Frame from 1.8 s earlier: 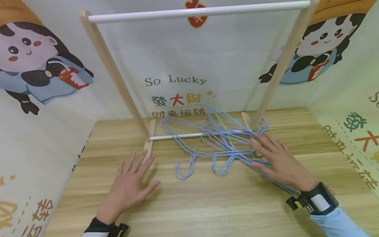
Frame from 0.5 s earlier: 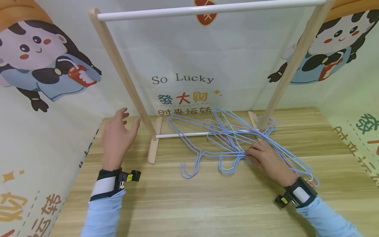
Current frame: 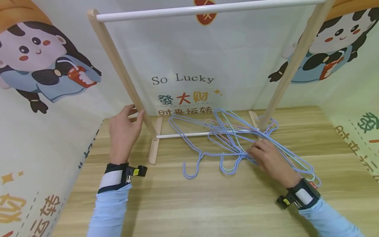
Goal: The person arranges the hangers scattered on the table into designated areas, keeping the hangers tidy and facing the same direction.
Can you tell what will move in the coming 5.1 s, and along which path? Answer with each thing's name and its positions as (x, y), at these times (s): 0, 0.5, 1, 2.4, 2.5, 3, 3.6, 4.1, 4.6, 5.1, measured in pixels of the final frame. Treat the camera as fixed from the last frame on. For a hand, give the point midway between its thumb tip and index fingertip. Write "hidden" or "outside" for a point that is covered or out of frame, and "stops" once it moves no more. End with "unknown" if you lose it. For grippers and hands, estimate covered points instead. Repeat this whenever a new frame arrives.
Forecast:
blue wire hanger: (209, 138) (209, 135) (214, 129) (258, 89) (263, 84) (293, 64) (293, 72) (300, 75) (292, 72) (292, 72)
right hand: (240, 150) (241, 147) (250, 140) (307, 109) (314, 107) (342, 98) (352, 94) (357, 98) (299, 118) (238, 150)

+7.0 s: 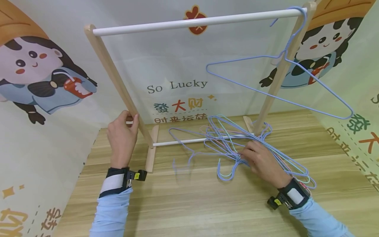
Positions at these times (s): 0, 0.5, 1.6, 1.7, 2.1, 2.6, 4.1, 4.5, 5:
blue wire hanger: (206, 144) (210, 133) (212, 128) (213, 127) (219, 120) (230, 109) (264, 79) (272, 75) (272, 74)
right hand: (231, 152) (238, 142) (246, 137) (247, 136) (255, 129) (269, 121) (304, 106) (310, 104) (311, 101)

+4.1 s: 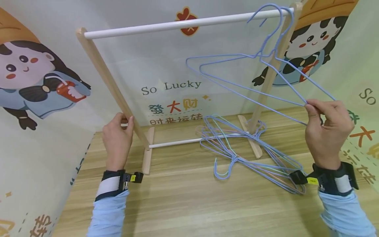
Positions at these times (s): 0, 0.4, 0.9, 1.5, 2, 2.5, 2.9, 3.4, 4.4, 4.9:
blue wire hanger: (256, 78) (263, 73) (264, 72) (262, 78) (266, 79) stops
right hand: (295, 103) (300, 101) (301, 98) (299, 100) (304, 99) (289, 111) (256, 128) (236, 147) (229, 157) (231, 154)

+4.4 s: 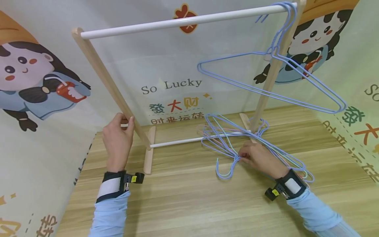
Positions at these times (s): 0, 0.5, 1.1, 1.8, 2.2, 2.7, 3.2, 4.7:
blue wire hanger: (249, 147) (250, 145) (252, 138) (254, 135) (255, 134) (259, 130) (260, 125) (269, 81)
right hand: (231, 156) (232, 153) (241, 137) (246, 129) (249, 126) (254, 121) (255, 113) (272, 67)

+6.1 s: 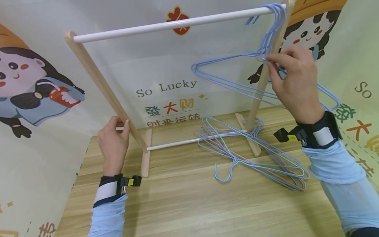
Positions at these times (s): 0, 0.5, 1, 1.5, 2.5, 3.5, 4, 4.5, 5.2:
blue wire hanger: (247, 152) (247, 152) (247, 152) (247, 152) (247, 152) (247, 148) (247, 142) (251, 138) (255, 134)
right hand: (258, 64) (250, 91) (241, 118) (237, 149) (237, 163) (236, 156) (241, 147) (244, 137) (252, 129)

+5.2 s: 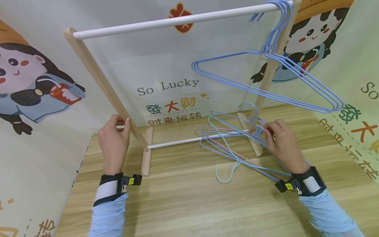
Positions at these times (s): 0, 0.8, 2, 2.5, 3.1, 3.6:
blue wire hanger: (258, 134) (261, 128) (266, 112) (270, 108) (275, 97) (280, 83)
right hand: (255, 129) (262, 121) (270, 104) (275, 97) (280, 84) (284, 66)

